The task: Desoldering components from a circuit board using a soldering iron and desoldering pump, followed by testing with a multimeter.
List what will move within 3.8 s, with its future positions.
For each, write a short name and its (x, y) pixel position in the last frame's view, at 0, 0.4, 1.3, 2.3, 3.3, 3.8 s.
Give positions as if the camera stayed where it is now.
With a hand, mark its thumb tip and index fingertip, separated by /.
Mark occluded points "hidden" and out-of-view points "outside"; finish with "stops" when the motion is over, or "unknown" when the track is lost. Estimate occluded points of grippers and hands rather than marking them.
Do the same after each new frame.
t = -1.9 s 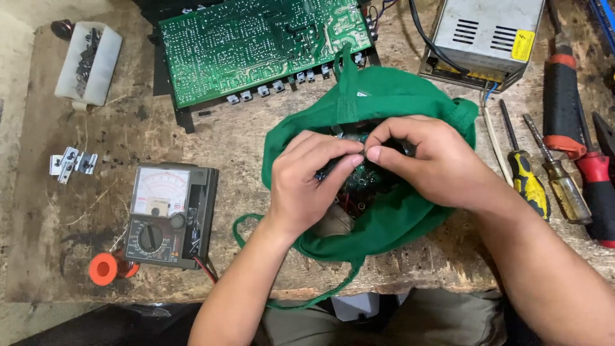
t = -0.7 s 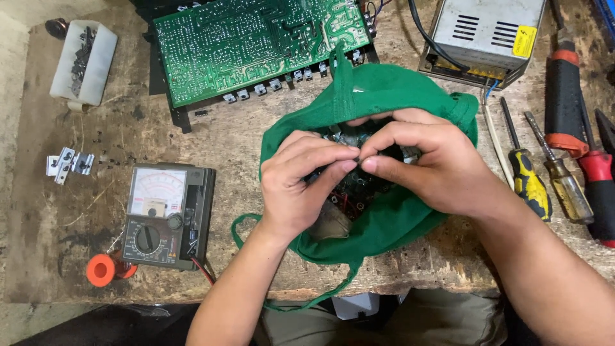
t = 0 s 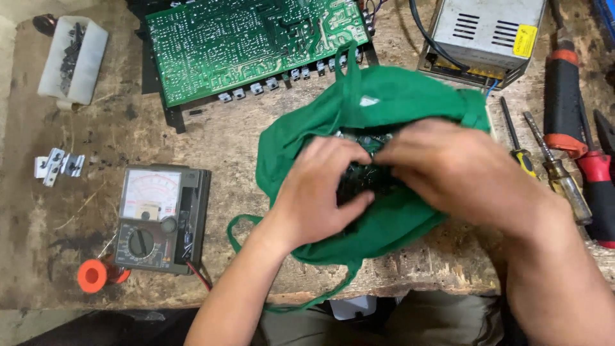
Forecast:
green cloth bag of parts: (365, 165) (376, 181) (389, 209) (386, 210) (380, 214) (363, 273)
left hand: (370, 195)/(366, 163) (380, 231)/(377, 192) (402, 271)/(420, 216) (370, 259)/(388, 233) (368, 259)/(349, 213) (292, 282)/(295, 261)
right hand: (392, 173)/(375, 162) (438, 230)/(426, 217) (464, 267)/(449, 245) (433, 265)/(404, 228) (422, 259)/(415, 228) (486, 260)/(538, 212)

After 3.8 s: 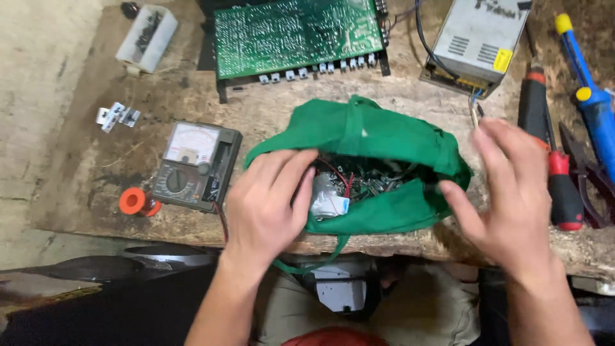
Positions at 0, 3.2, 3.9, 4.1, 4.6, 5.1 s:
green circuit board: (298, 38) (293, 44) (340, 107) (339, 160) (339, 160) (332, 160)
grey analog multimeter: (196, 165) (196, 165) (177, 157) stops
left hand: (309, 166)/(313, 153) (216, 339)/(214, 328) (202, 193)/(190, 170) (236, 204)/(235, 174) (245, 207)/(244, 182) (240, 208)/(234, 186)
right hand: (445, 179)/(476, 134) (375, 52)/(384, 62) (456, 148)/(458, 138) (442, 187)/(451, 174) (490, 167)/(506, 127) (473, 167)/(472, 139)

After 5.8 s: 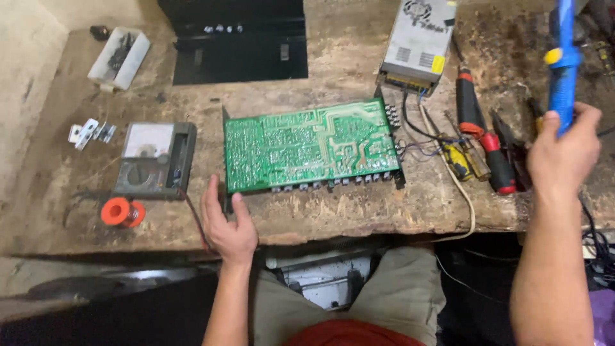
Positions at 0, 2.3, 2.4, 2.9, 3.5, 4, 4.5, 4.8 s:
blue desoldering pump: (564, 69) (481, 114) stops
orange solder wire spool: (122, 212) (130, 230) (217, 242) (377, 266) (340, 205) (354, 194) stops
orange soldering iron: hidden (532, 272) (489, 235) (413, 220) (437, 218) (438, 225) (436, 224) (441, 222)
left hand: (233, 194)/(215, 176) (147, 222)/(128, 220) (203, 230)/(222, 227) (384, 275)/(389, 253) (353, 190)/(348, 188) (359, 177)/(359, 181) stops
right hand: (548, 116)/(565, 111) (530, 250)/(528, 222) (482, 257)/(477, 253) (399, 244)/(406, 240) (439, 243)/(447, 221) (443, 247)/(444, 232) (443, 242)/(443, 229) (454, 236)/(451, 224)

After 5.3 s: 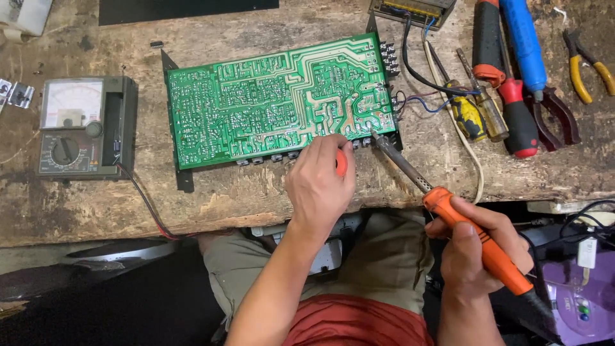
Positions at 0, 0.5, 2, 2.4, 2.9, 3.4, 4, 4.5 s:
orange solder wire spool: (340, 163) (334, 169) (347, 167) (350, 168) (353, 169) stops
orange soldering iron: (457, 220) (565, 157) (492, 60) (493, 59) (496, 62) (498, 60) (505, 58) (506, 57)
left hand: (342, 144)/(343, 148) (345, 146)/(340, 143) (353, 143)/(352, 149) (360, 144)/(354, 153) (360, 145)/(353, 156) (362, 146)/(355, 159) stops
right hand: (469, 223)/(461, 200) (588, 170)/(571, 148) (491, 50)/(484, 52) (491, 50)/(485, 52) (492, 55)/(485, 54) stops

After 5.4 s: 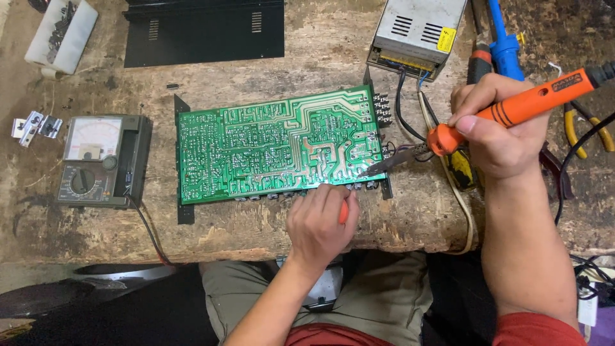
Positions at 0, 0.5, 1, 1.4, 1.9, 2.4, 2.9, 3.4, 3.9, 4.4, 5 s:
left hand: (353, 191)/(346, 198) (352, 189)/(347, 196) (354, 189)/(348, 194) (354, 189)/(349, 194) (354, 191)/(349, 195) (357, 193)/(352, 195) (358, 190)/(353, 193) (361, 192)/(353, 192) (355, 199)/(354, 191) (355, 195)/(354, 188) (355, 191)/(354, 185)

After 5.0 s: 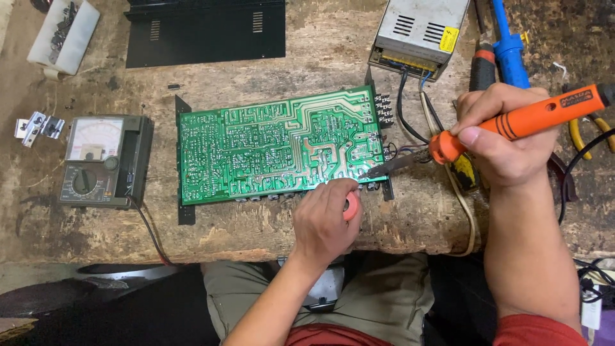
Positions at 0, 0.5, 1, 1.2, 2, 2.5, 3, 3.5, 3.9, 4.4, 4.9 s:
orange solder wire spool: (351, 206) (349, 208) (349, 208) (350, 207) (349, 212) (350, 233) (367, 297) (355, 308) (286, 226) (285, 219) (283, 220)
orange soldering iron: (482, 134) (491, 132) (486, 137) (486, 137) (537, 115) (468, 203) (412, 275) (422, 270) (470, 160) (460, 220) (440, 235)
left hand: (356, 192)/(355, 185) (357, 195)/(354, 189) (358, 195)/(353, 188) (359, 195)/(354, 188) (359, 197)/(355, 191) (358, 217)/(360, 214) (375, 283)/(378, 277) (351, 318)/(360, 292) (292, 207)/(285, 206) (290, 199)/(292, 198) (289, 201)/(291, 200)
right hand: (463, 131)/(466, 131) (474, 128)/(473, 126) (466, 134)/(470, 133) (466, 134)/(469, 135) (536, 103)/(535, 106) outside (394, 270)/(392, 266) (405, 259)/(412, 264) (457, 165)/(467, 146) (471, 240)/(467, 211) (434, 245)/(438, 221)

